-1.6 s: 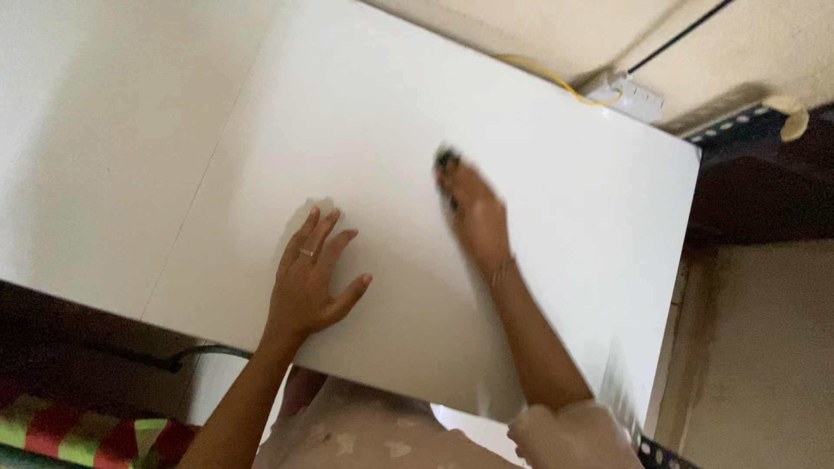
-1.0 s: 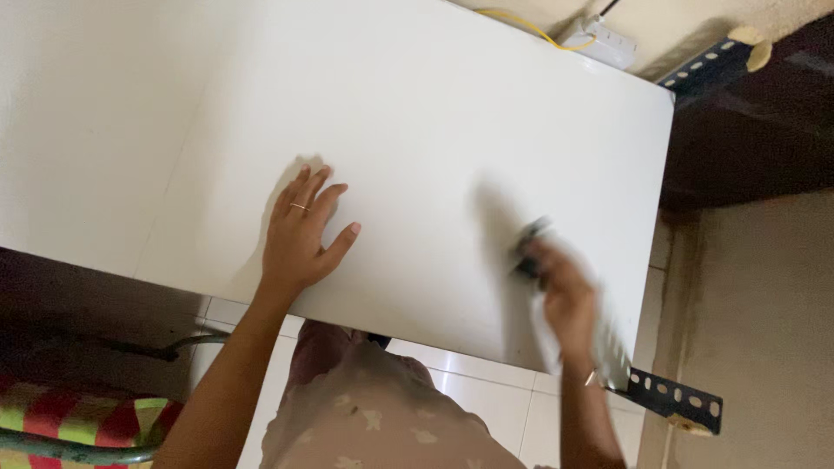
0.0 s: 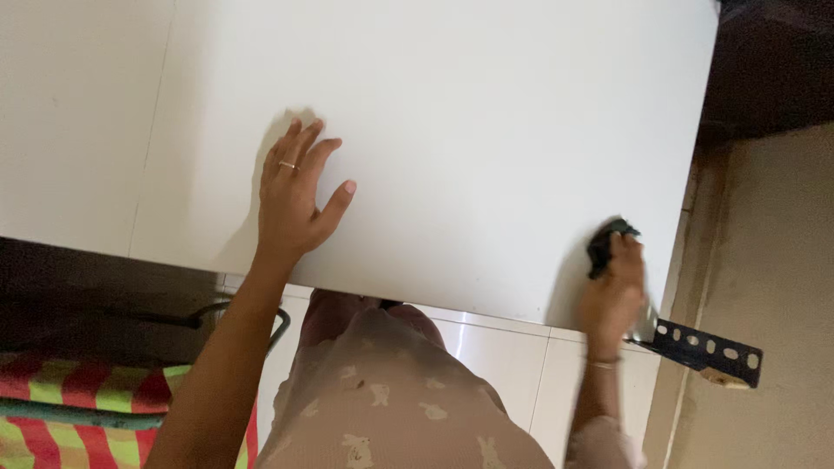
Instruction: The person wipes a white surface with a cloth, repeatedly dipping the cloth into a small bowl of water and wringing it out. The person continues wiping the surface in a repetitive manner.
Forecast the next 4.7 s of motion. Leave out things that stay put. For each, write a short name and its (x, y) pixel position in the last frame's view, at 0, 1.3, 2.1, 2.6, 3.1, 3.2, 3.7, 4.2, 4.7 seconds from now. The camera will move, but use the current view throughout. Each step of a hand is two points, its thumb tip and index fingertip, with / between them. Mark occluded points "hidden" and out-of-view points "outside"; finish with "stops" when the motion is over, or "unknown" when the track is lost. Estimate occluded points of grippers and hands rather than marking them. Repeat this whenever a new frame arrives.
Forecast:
small dark cloth: (607, 244) (326, 268) (656, 200) (566, 43) (425, 26) (403, 96) (367, 392) outside outside
left hand: (351, 181)/(335, 143) (330, 175)/(326, 142) (335, 155)/(317, 116) (354, 144)/(325, 93) (349, 142)/(320, 95) (347, 142)/(319, 97) (350, 150)/(336, 113) outside/(517, 468) outside
right hand: (610, 266)/(606, 235) (351, 301)/(333, 275) (645, 205)/(675, 197) (565, 57)/(593, 24) (439, 51)/outside (417, 114)/(407, 65) (376, 396)/(367, 360) outside outside

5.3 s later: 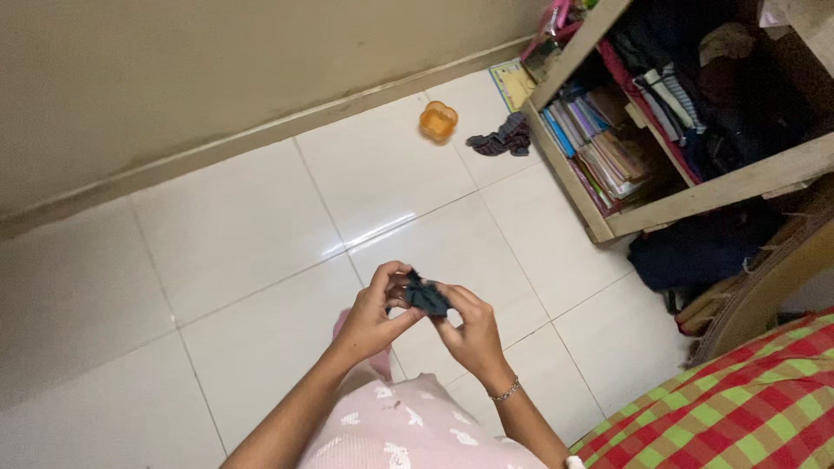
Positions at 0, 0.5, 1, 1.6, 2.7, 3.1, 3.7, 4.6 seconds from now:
small dark cloth: (424, 297) (490, 169) (508, 157) (478, 103) (462, 87) (471, 93) stops
orange flower-shaped bowl: (438, 121) (438, 121) (438, 121) (438, 121) (438, 121) (438, 121) (474, 94) (478, 91)
left hand: (423, 307)/(411, 271) (479, 172)/(481, 166) (479, 158)/(479, 156) (450, 108)/(450, 109) (452, 93)/(450, 97) (450, 100)/(444, 94) (450, 87)/(449, 82) (454, 89)/(452, 82)
right hand: (430, 313)/(431, 283) (497, 178)/(499, 172) (510, 159)/(506, 150) (477, 108)/(481, 104) (459, 92)/(464, 85) (472, 82)/(471, 84) (470, 85)/(471, 80) (469, 89)/(471, 92)

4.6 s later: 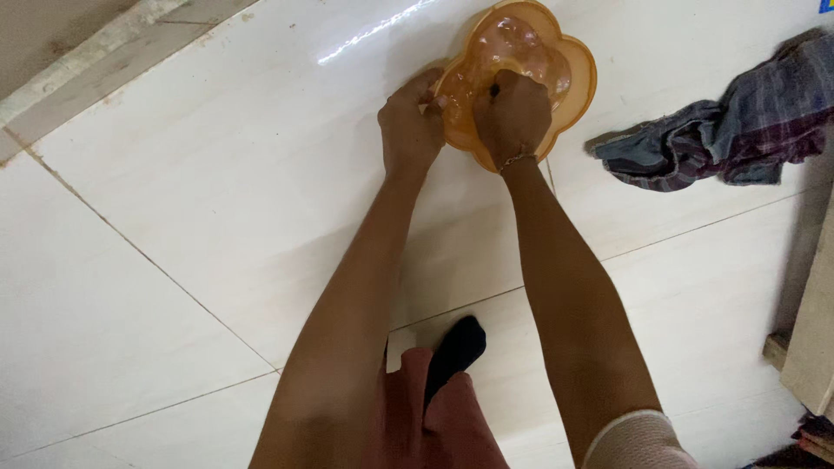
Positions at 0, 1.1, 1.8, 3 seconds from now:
small dark cloth: (495, 91) (501, 131) (524, 89) outside
orange flower-shaped bowl: (515, 86) (499, 96) (532, 83) (532, 83)
left hand: (440, 101)/(437, 71) (430, 106)/(432, 77) (448, 132)/(442, 93) outside
right hand: (487, 87)/(492, 92) (526, 70)/(504, 111) (549, 60)/(537, 70) outside

